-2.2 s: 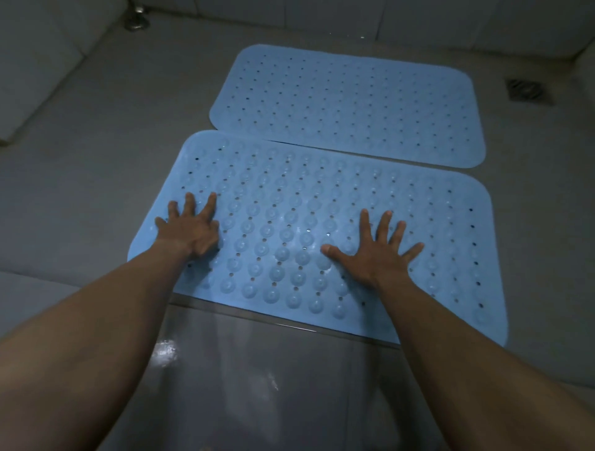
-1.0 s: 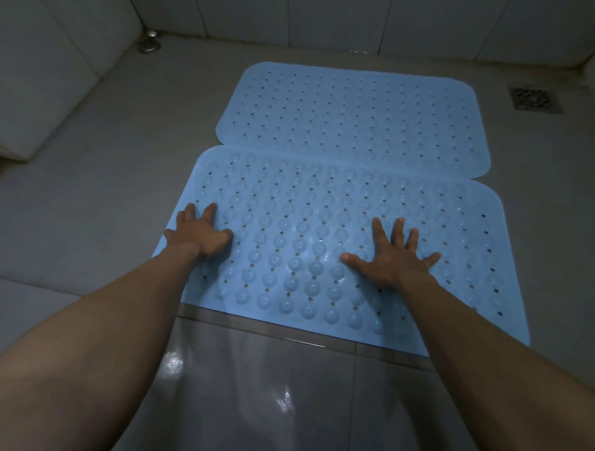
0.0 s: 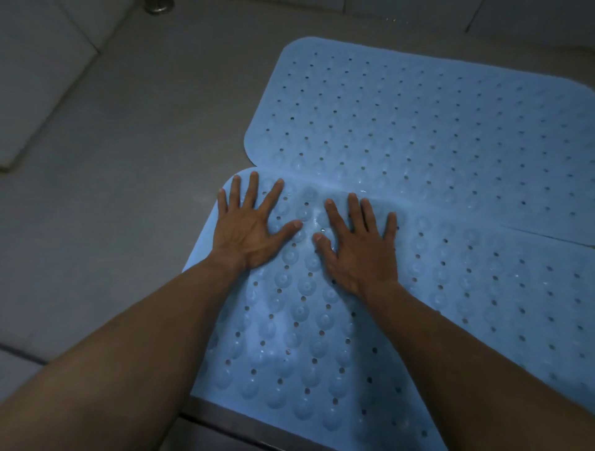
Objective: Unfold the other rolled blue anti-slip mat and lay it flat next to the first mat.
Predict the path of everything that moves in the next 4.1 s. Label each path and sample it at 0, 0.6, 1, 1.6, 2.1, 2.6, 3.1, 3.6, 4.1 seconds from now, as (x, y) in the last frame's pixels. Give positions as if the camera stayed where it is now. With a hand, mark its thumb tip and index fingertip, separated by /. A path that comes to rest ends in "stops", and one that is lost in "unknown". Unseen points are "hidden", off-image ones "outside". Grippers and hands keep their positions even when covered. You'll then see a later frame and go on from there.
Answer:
left hand: (296, 220)/(277, 180) (297, 215)/(293, 183) (318, 224)/(316, 190) (322, 225)/(315, 188) (451, 265)/(437, 222) (518, 280)/(487, 231) (507, 272)/(487, 230) (500, 268)/(477, 226) (329, 303)/(316, 255)
right hand: (320, 234)/(333, 198) (329, 230)/(334, 198) (337, 239)/(358, 199) (350, 239)/(366, 195) (504, 279)/(541, 247) (524, 282)/(555, 248) (530, 280)/(555, 247) (527, 278)/(558, 244) (384, 312)/(420, 272)

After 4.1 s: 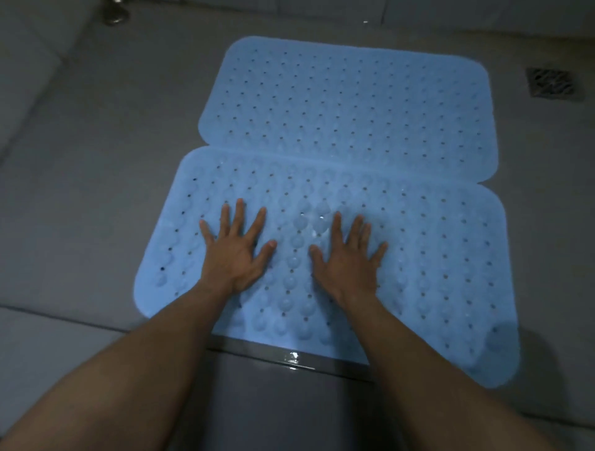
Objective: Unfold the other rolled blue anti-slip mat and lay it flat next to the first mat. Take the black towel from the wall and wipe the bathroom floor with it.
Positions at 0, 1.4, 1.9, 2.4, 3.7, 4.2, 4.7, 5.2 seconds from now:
left hand: (272, 242)/(261, 209) (225, 263)/(207, 226) (385, 285)/(373, 249) (409, 295)/(386, 251) outside unknown
right hand: (315, 244)/(341, 212) (254, 274)/(278, 242) (422, 289)/(448, 256) (427, 294)/(453, 260) outside unknown

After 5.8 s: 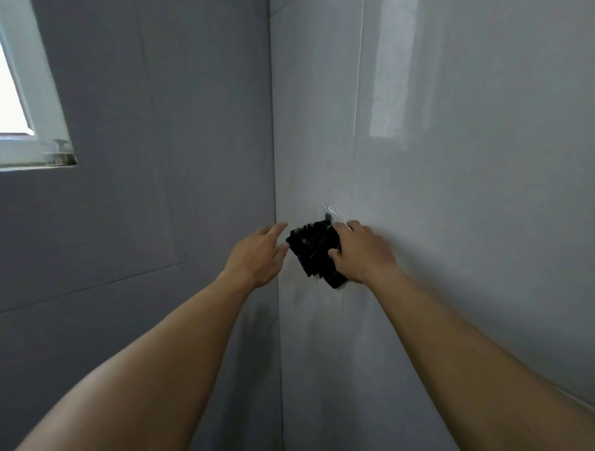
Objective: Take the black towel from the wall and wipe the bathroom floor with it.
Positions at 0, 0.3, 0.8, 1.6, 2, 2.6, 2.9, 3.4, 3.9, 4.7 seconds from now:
black striped towel: (318, 251) (318, 252) (325, 255) (197, 299) (91, 391) outside outside outside outside outside
left hand: (286, 242)/(284, 221) (299, 230)/(301, 211) (301, 229)/(306, 234) (152, 286)/(151, 292) (6, 397)/outside outside outside outside outside outside
right hand: (333, 249)/(335, 227) (343, 242)/(343, 233) (344, 235)/(340, 234) (228, 272)/(231, 274) (124, 349)/(126, 350) outside outside outside outside outside

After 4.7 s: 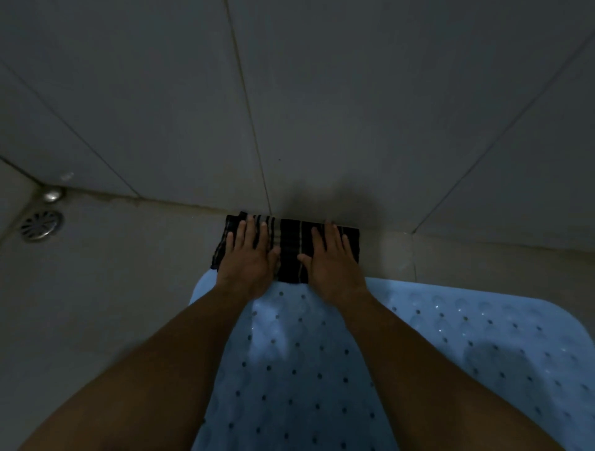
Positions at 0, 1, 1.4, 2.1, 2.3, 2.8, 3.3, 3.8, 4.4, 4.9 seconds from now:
black striped towel: (288, 249) (326, 252) (373, 257) (434, 264) (450, 265) (490, 271) (494, 271) (529, 281) (592, 315) outside
left hand: (275, 245)/(262, 219) (316, 250)/(298, 223) (365, 254)/(341, 228) (427, 261)/(399, 233) (446, 263)/(417, 235) (488, 271)/(459, 241) (492, 274)/(462, 242) (529, 281)/(503, 247) (586, 311)/(582, 274) outside
right hand: (303, 251)/(318, 225) (345, 256)/(359, 229) (394, 261)/(404, 235) (458, 269)/(467, 241) (478, 271)/(486, 243) (516, 277)/(529, 251) (518, 276)/(529, 249) (552, 288)/(574, 267) outside outside

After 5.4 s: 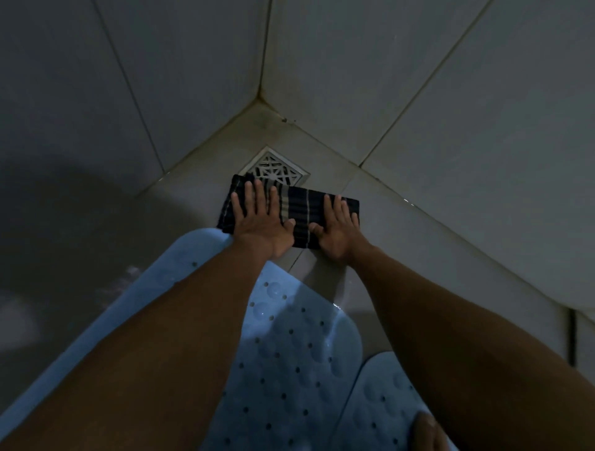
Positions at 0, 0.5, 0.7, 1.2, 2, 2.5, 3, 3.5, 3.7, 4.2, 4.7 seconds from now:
black striped towel: (291, 215) (296, 216) (299, 215) (308, 213) (307, 211) (336, 229) (355, 240) (354, 242) (357, 244) (363, 248) (409, 278)
left hand: (290, 216)/(271, 184) (298, 218)/(271, 193) (305, 220)/(271, 199) (313, 216)/(277, 205) (311, 217)/(274, 204) (340, 231)/(301, 227) (357, 240)/(320, 239) (360, 241)/(321, 239) (364, 246)/(327, 243) (375, 250)/(338, 251) (422, 282)/(387, 284)
right hand: (312, 221)/(328, 195) (320, 217)/(331, 188) (323, 211)/(328, 179) (326, 205)/(318, 174) (326, 200)/(316, 172) (351, 220)/(336, 192) (373, 234)/(356, 206) (373, 235)/(356, 207) (374, 235)/(357, 208) (374, 237)/(354, 209) (419, 266)/(398, 236)

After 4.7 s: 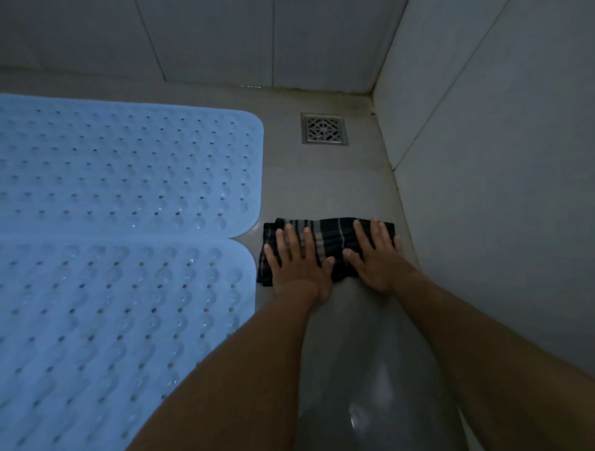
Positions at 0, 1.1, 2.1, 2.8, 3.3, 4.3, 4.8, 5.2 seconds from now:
black striped towel: (327, 248) (334, 339) outside outside outside outside outside outside
left hand: (330, 254)/(303, 226) (339, 351)/(309, 310) outside/(312, 429) outside outside outside outside outside
right hand: (345, 248)/(356, 219) (357, 344)/(373, 306) outside/(380, 433) outside outside outside outside outside

